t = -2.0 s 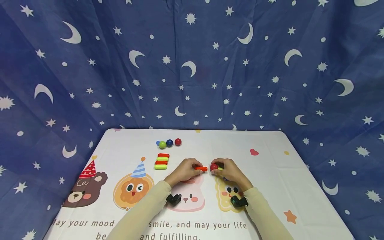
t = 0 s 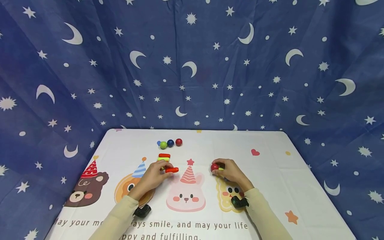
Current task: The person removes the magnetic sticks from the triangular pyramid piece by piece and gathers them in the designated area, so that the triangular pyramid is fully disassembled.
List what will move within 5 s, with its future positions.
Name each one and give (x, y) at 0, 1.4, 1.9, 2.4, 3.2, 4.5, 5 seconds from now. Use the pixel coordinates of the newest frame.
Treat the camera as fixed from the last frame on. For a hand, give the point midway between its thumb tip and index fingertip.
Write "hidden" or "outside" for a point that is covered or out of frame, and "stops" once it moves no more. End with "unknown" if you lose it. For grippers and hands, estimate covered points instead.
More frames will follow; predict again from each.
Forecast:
red magnetic stick: (172, 170) (160, 172) stops
red magnetic ball: (215, 167) (215, 167) (215, 167) (215, 168) (214, 169) (202, 167) (202, 167)
yellow-green magnetic stick: (223, 169) (223, 169) (223, 169) (224, 170) (224, 171) (212, 167) (212, 168)
left hand: (173, 171) (161, 173) (160, 172) (160, 169) (184, 165) (202, 167) (203, 167)
right hand: (212, 168) (212, 168) (212, 168) (212, 169) (220, 170) (208, 168) (208, 168)

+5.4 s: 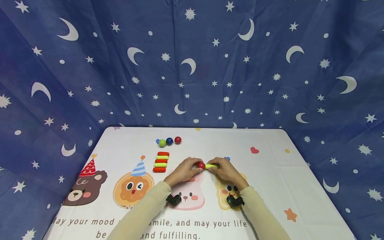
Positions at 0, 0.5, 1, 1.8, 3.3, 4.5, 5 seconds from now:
red magnetic ball: (201, 165) (197, 164) (184, 157) (163, 151) (153, 143) stops
left hand: (202, 166) (197, 164) (185, 157) (164, 150) (153, 142) (152, 142) (165, 146)

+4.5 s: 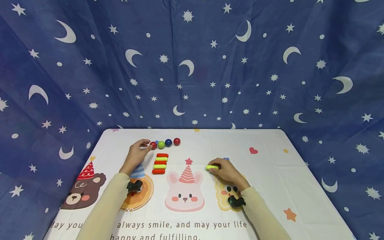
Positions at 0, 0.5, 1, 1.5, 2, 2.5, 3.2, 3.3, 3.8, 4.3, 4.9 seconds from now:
yellow-green magnetic stick: (212, 167) (212, 167) (211, 166) (208, 165) (206, 166) (204, 166) (188, 168) (185, 169) (171, 175) (164, 178) (159, 178)
left hand: (151, 143) (164, 147) (186, 158) (199, 164) (202, 167) (201, 168) (184, 169) (181, 170) (168, 176) (161, 179) (156, 179)
right hand: (208, 168) (208, 168) (209, 166) (208, 165) (206, 167) (206, 167) (211, 160) (212, 158) (216, 156) stops

